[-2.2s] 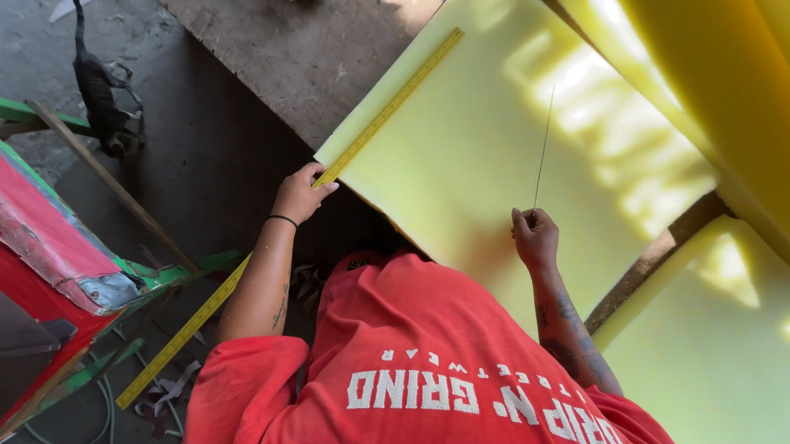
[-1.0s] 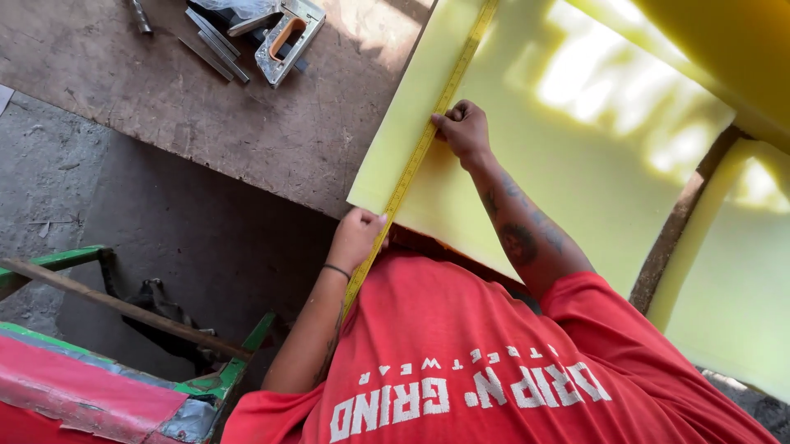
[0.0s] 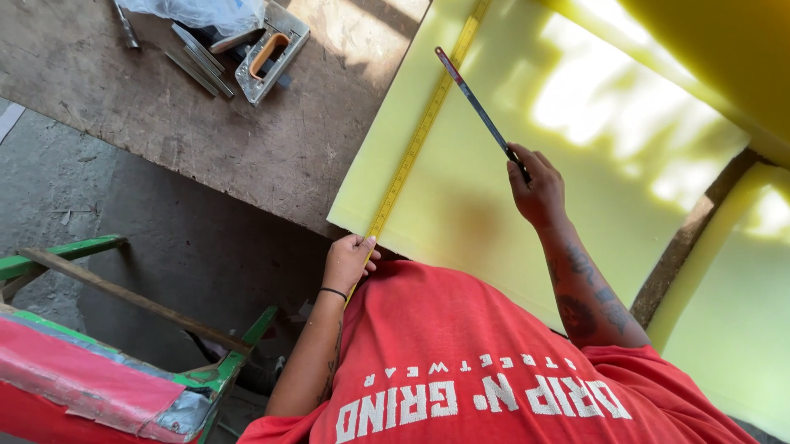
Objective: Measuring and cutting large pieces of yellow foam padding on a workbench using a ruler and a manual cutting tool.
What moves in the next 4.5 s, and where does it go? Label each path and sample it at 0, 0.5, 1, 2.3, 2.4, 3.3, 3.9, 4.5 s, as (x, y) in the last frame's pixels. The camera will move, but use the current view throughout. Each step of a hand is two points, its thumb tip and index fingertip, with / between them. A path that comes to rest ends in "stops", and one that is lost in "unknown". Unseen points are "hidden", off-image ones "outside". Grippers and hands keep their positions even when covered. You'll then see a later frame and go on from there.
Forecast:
long yellow ruler: (402, 173) (398, 181) (398, 179) (398, 177) (398, 176) (421, 176) (543, 238) (541, 239)
hacksaw blade knife: (484, 116) (446, 127) (421, 111) (392, 96) (390, 96) (612, 202) (683, 224) (707, 254)
left hand: (373, 237)/(376, 248) (371, 237)/(374, 247) (371, 237)/(374, 247) (359, 236)/(362, 242) (359, 237)/(362, 242) (387, 256)/(389, 269) (534, 320)/(533, 327) (549, 318)/(543, 332)
right hand: (511, 163)/(510, 145) (481, 154)/(476, 141) (448, 127)/(440, 118) (433, 121)/(425, 115) (432, 120)/(425, 115) (615, 256)/(619, 255) (671, 283)/(662, 281) (743, 288)/(742, 283)

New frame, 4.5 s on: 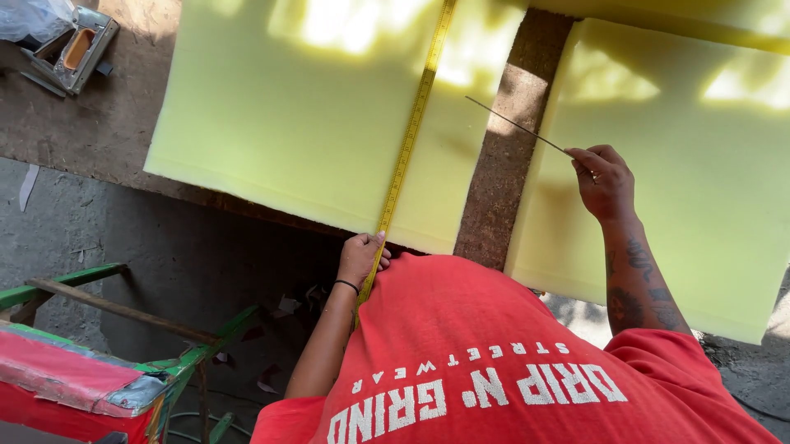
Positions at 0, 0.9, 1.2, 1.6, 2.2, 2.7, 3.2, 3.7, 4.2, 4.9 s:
long yellow ruler: (401, 166) (400, 173) (373, 172) (340, 178) (336, 176) (335, 185) (336, 175) stops
hacksaw blade knife: (528, 131) (488, 132) (480, 129) (489, 134) (494, 138) (611, 103) (225, 55) (178, 42) (205, 49) (293, 70)
left hand: (383, 232)/(384, 248) (383, 233)/(385, 247) (359, 233)/(366, 246) (339, 196)/(341, 198) (335, 200)/(340, 202) (350, 182)/(350, 183) (191, 61)/(174, 25) (183, 75)/(192, 7) stops
right hand: (575, 158)/(569, 150) (542, 150)/(531, 142) (531, 144)/(521, 137) (542, 149)/(534, 144) (549, 152)/(541, 147) (621, 126)/(616, 108) (290, 71)/(275, 69) (207, 51)/(200, 49) (250, 63)/(238, 61) (328, 78)/(321, 82)

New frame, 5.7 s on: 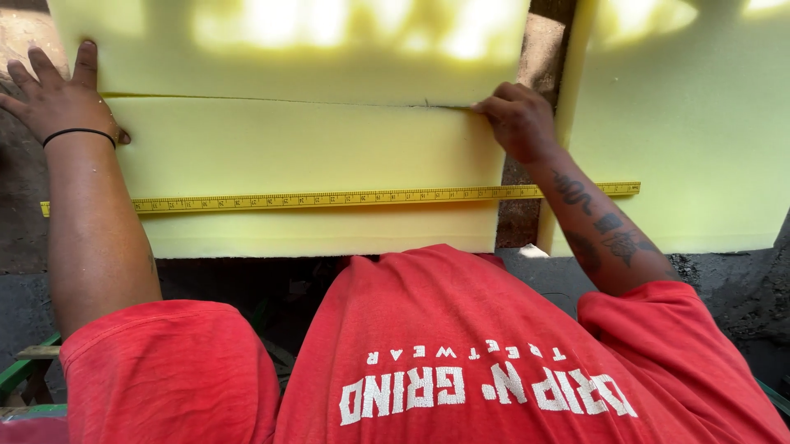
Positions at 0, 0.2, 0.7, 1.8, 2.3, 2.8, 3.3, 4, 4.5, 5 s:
long yellow ruler: (346, 199) (346, 199) (346, 199) (346, 199) (346, 199) (346, 199) (349, 184) (621, 102) (525, 41) (517, 107)
hacksaw blade knife: (444, 107) (503, 109) (635, 106) (214, 96) (510, 105) (634, 73) (439, 202) (653, 54) (535, 55) (541, 119)
wide yellow foam sheet: (309, 92) (309, 92) (309, 92) (309, 92) (309, 92) (309, 92) (310, 121) hidden hidden outside
square yellow foam sheet: (679, 117) (679, 117) (679, 117) (679, 117) (679, 117) (679, 117) (679, 117) (679, 117) (679, 117) (598, 190)
left hand: (127, 142)/(86, 44) (129, 141)/(87, 45) (125, 137)/(86, 40) (128, 135)/(81, 45) (122, 132)/(70, 41) (155, 182)/(88, 182) (308, 229)/(291, 231) unknown
right hand: (479, 106)/(474, 108) (547, 113)/(538, 113) (711, 125)/(708, 127) (255, 93)/(248, 97) (577, 102)/(564, 106) (673, 133)/(679, 117) (495, 199)/(488, 180) (591, 136)/(607, 124) (530, 101)/(548, 95) (514, 157)/(524, 165)

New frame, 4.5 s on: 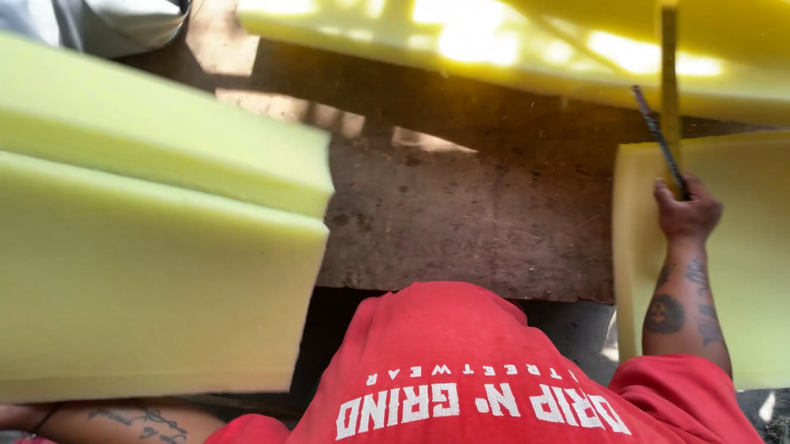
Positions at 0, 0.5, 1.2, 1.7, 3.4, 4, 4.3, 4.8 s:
long yellow ruler: (671, 123) (688, 171) outside outside (770, 178) stops
hacksaw blade knife: (660, 142) (670, 191) outside outside (776, 141) (606, 263) stops
wide yellow foam sheet: hidden (90, 86) (190, 155) hidden hidden hidden hidden hidden
square yellow foam sheet: (722, 253) (710, 269) (737, 307) (692, 297) (722, 217) (716, 225) stops
large thick yellow foam slab: (543, 43) (543, 43) (543, 43) (591, 82) hidden hidden hidden hidden
right hand: (659, 177)/(674, 173) (644, 224)/(654, 232) (768, 373)/(762, 381) (752, 415)/(751, 432) outside (646, 268)/(635, 267) (642, 266)/(631, 265) (634, 266)/(623, 267)

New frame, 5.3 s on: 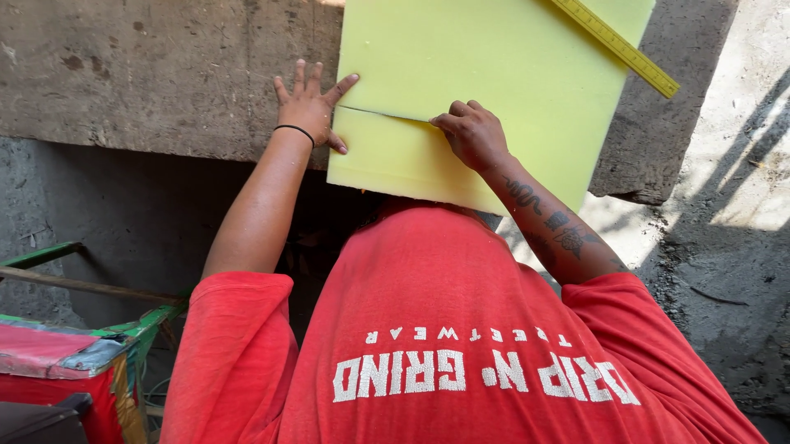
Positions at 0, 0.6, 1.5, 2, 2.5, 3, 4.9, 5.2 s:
hacksaw blade knife: (401, 118) (486, 130) (755, 171) (424, 35) (346, 3) (346, 6) (540, 44) (585, 57)
left hand: (349, 152)/(355, 73) (349, 149)/(354, 69) (346, 149)/(335, 68) (347, 54)/outside (346, 62)/outside stops
right hand: (444, 121)/(434, 123) (522, 134)/(513, 133) (767, 172)/(765, 166) (490, 50)/(480, 49) (385, 6)/(368, 4) (386, 11)/(369, 7) (586, 47)/(574, 46) (633, 60)/(625, 56)

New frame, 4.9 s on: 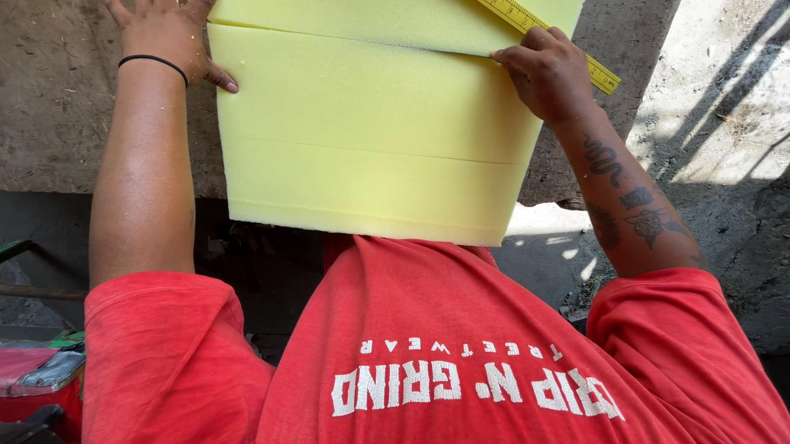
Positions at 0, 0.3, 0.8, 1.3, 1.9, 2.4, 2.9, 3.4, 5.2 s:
hacksaw blade knife: (457, 53) (512, 61) (653, 89) (557, 60) outside (298, 61) outside hidden (196, 86)
square yellow foam sheet: (383, 86) (383, 86) (383, 86) (372, 89) (136, 111) (140, 108) (157, 113) stops
left hand: (237, 88)/outside (235, 87)/outside (233, 89)/outside (231, 164)/(219, 147) (154, 151)/(111, 114) (156, 101)/(125, 79) outside outside unknown
right hand: (508, 57)/(495, 56) (563, 66)/(554, 62) (708, 95)/(700, 96) (585, 108)/(589, 107) (508, 56)/(511, 54) (320, 112)/(326, 108) outside outside (250, 139)/(222, 109)

